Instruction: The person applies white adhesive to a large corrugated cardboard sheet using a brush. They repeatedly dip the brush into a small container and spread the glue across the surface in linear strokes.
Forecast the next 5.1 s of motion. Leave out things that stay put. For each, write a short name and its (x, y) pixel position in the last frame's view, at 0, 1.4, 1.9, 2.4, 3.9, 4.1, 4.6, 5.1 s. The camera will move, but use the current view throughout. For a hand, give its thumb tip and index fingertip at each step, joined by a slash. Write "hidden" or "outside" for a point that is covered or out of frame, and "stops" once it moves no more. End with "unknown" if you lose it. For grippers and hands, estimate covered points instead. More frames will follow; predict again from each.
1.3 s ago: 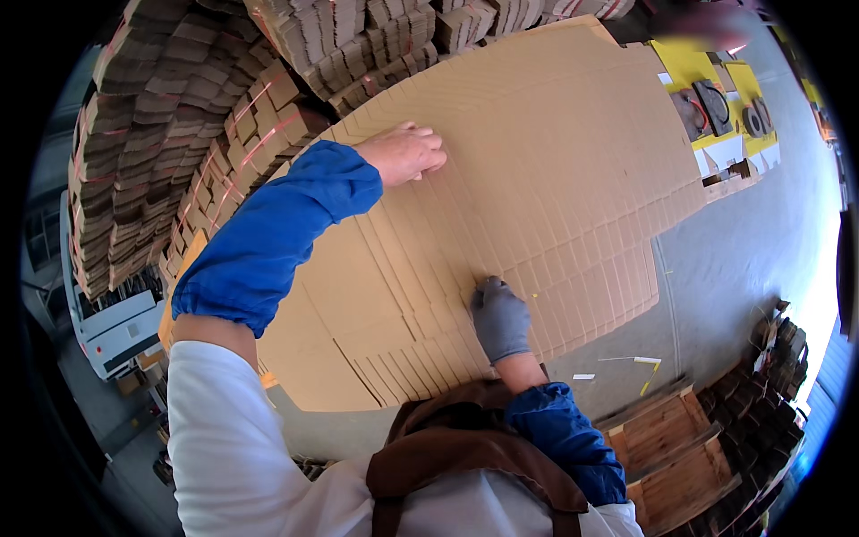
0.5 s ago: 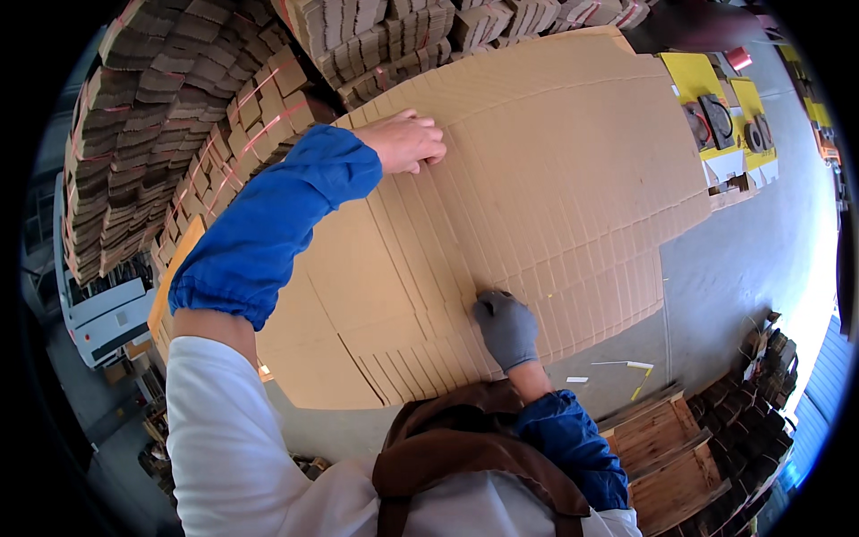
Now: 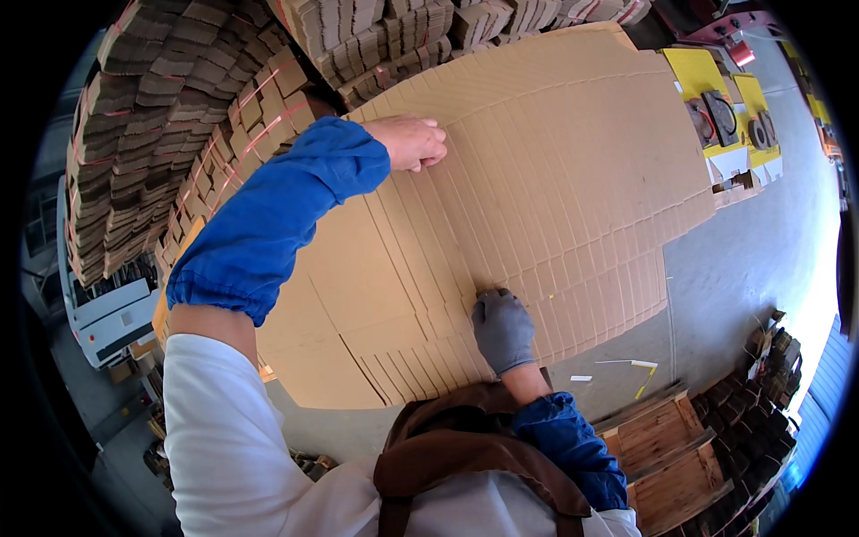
fanned stack of brown cardboard sheets: (479, 223) (475, 224) (468, 226) (471, 228) (465, 226) (463, 226) (450, 224) (451, 232)
left hand: (413, 170)/(419, 161) (418, 160)/(422, 150) (409, 203)/(416, 193) (408, 201)/(413, 193) (411, 200)/(416, 193) (416, 196)/(423, 186) (423, 266)/(419, 225) (413, 242)/(419, 234)
right hand: (478, 304)/(486, 303) (469, 294)/(477, 287) (471, 295)/(480, 286) (463, 293)/(471, 293) (464, 289)/(475, 291) stops

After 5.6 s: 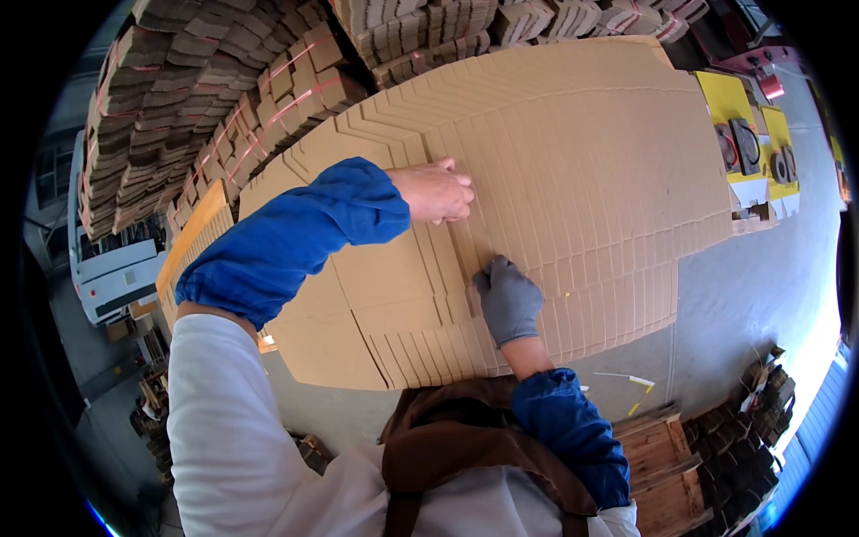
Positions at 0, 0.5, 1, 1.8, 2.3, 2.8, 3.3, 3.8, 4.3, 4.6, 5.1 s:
fanned stack of brown cardboard sheets: (486, 215) (486, 215) (486, 215) (468, 219) (470, 219) (475, 217) (473, 218) (472, 218) stops
left hand: (440, 225)/(439, 219) (444, 219)/(443, 214) (446, 217)/(446, 214) (461, 285)/(461, 229) (442, 264)/(446, 232) (428, 235)/(423, 233) (435, 232)/(427, 232) (434, 231)/(431, 231) (433, 272)/(421, 221) (440, 278)/(424, 223) (439, 282)/(424, 227)
right hand: (478, 275)/(496, 274) (477, 275)/(496, 274) (478, 276)/(494, 275) (483, 277)/(499, 274) (472, 282)/(497, 277) (471, 282)/(495, 277) (470, 282)/(495, 277) (471, 282)/(495, 276) (470, 282)/(494, 268) (459, 274)/(472, 231) (461, 273)/(473, 230)

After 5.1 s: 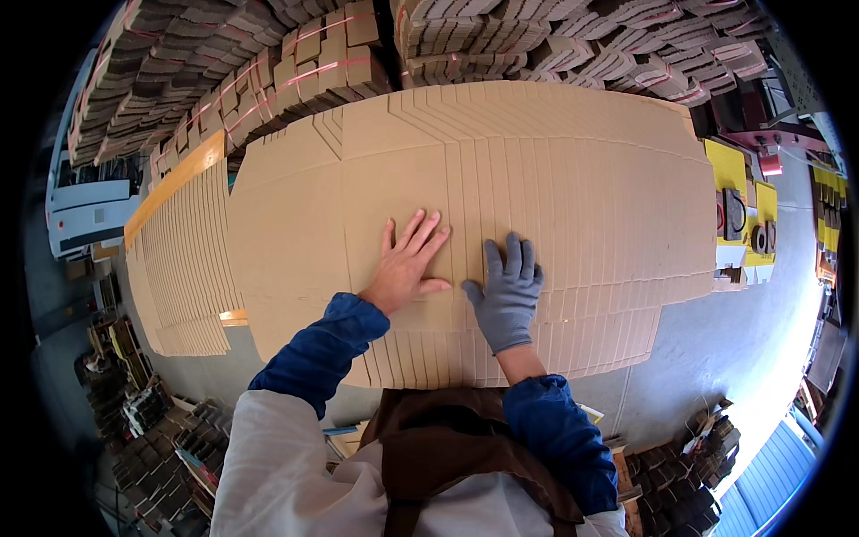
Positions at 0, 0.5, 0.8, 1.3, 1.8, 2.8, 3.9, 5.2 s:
left hand: (446, 287)/(445, 230) (450, 279)/(448, 228) (453, 299)/(451, 265) (496, 442)/(496, 434) outside (726, 394)/(722, 383) (510, 444)/(512, 437) (341, 397)/(342, 400)
right hand: (470, 283)/(493, 244) (472, 280)/(495, 241) (469, 340)/(474, 311) (561, 433)/(564, 418) (596, 402)/(593, 400) (649, 358)/(645, 357) (554, 400)/(562, 394) (433, 409)/(437, 398)

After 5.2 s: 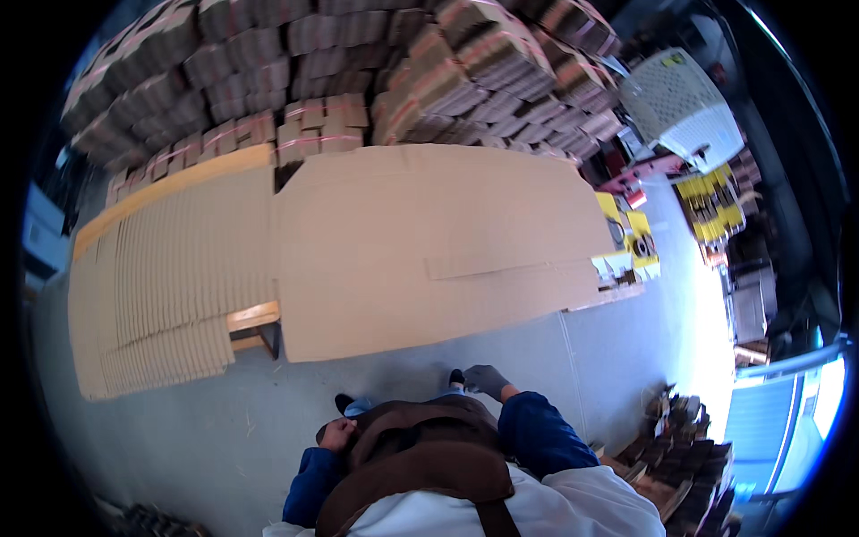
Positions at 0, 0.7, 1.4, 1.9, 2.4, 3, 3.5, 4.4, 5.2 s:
fanned stack of brown cardboard sheets: (436, 246) (436, 246) (436, 246) (465, 244) (464, 253) (473, 244) (470, 248) (420, 230) (420, 230)
left hand: (355, 424)/(355, 430) (519, 349)/(520, 353) (608, 293)/(599, 291) (571, 276)/(570, 269) (566, 275)/(563, 263) (574, 265)/(571, 256) (578, 266)/(577, 258) (530, 384)/(531, 381) (384, 424)/(385, 420)
right hand: (465, 382)/(463, 374) (582, 320)/(574, 323) (599, 209)/(594, 213) (548, 174)/(542, 176) (544, 178)/(542, 181) (548, 175)/(544, 180) (556, 171)/(551, 177) (528, 331)/(526, 331) (332, 332)/(337, 336)

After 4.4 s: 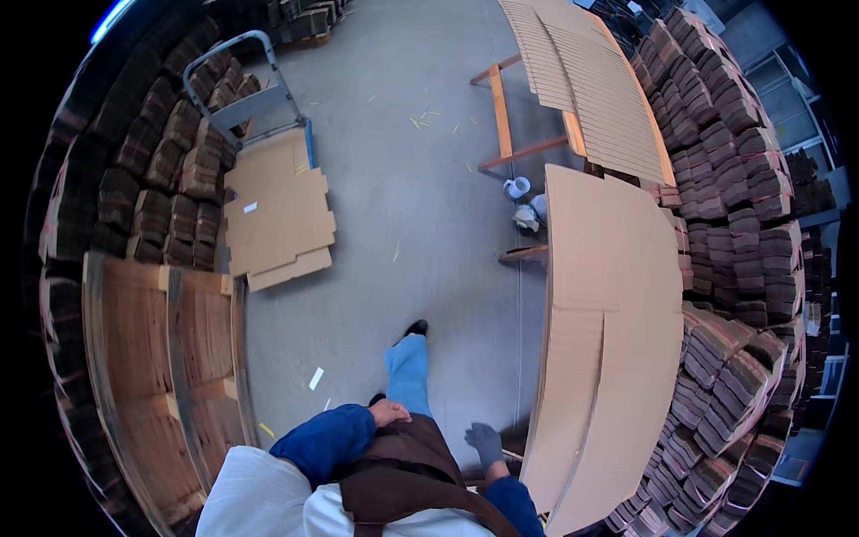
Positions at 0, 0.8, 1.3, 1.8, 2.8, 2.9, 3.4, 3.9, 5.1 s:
green bowl of white glue: (526, 216) (526, 216) (526, 216) (527, 220) (416, 186) (412, 187) (462, 352) (464, 525) outside
wooden-handled glue brush: (528, 226) (528, 226) (528, 226) (528, 224) (478, 201) (492, 208) (507, 483) outside outside
left hand: (405, 414)/(408, 416) (418, 238)/(420, 241) (499, 211)/(499, 216) (520, 220)/(521, 216) (392, 184)/(397, 185) (387, 176)/(385, 184) (439, 309)/(459, 307) (466, 497)/(477, 493) outside
right hand: (474, 426)/(470, 426) (507, 231)/(498, 238) (523, 227)/(516, 232) (521, 225)/(517, 227) (476, 237)/(481, 235) (488, 242)/(492, 241) (506, 488)/(503, 472) outside outside

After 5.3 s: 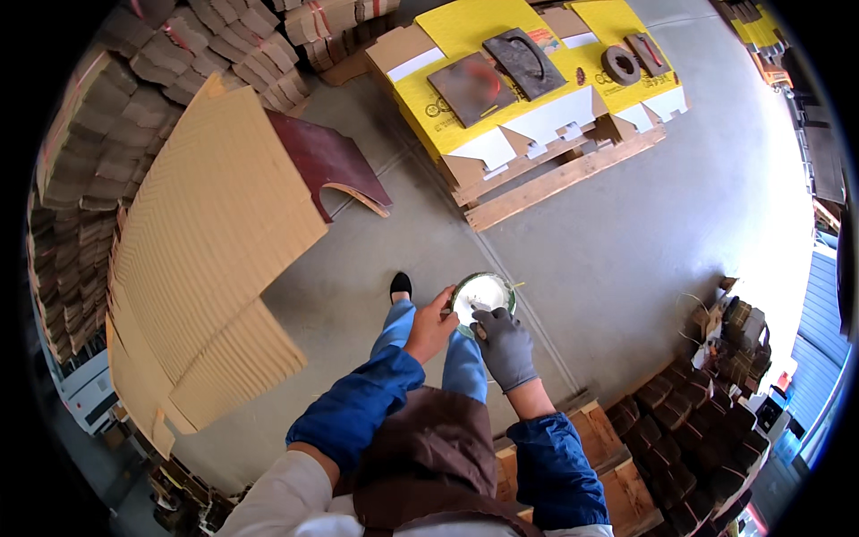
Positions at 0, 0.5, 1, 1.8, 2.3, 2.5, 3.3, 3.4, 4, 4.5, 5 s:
green bowl of white glue: (482, 302) (459, 243) (436, 222) stops
wooden-handled glue brush: (479, 320) (451, 248) (444, 225) (437, 232) (450, 235) (451, 237) (470, 261) (461, 255) (443, 244) (451, 233) (351, 360)
left hand: (455, 315)/(453, 287) (438, 259)/(436, 244) (420, 234)/(417, 225) (415, 243)/(416, 243) (405, 244)/(408, 245) (398, 247)/(404, 250) (435, 303)/(447, 312) (431, 311)/(441, 320) (392, 345)/(398, 349) (406, 345)/(413, 349) (307, 409)/(314, 401)
right hand: (476, 330)/(475, 318) (448, 257)/(448, 250) (445, 227)/(445, 226) (438, 241)/(437, 234) (465, 240)/(459, 239) (469, 243)/(461, 242) (496, 262)/(483, 260) (488, 257)/(475, 254) (455, 245)/(452, 246) (456, 254)/(457, 242) (408, 396)/(400, 375)

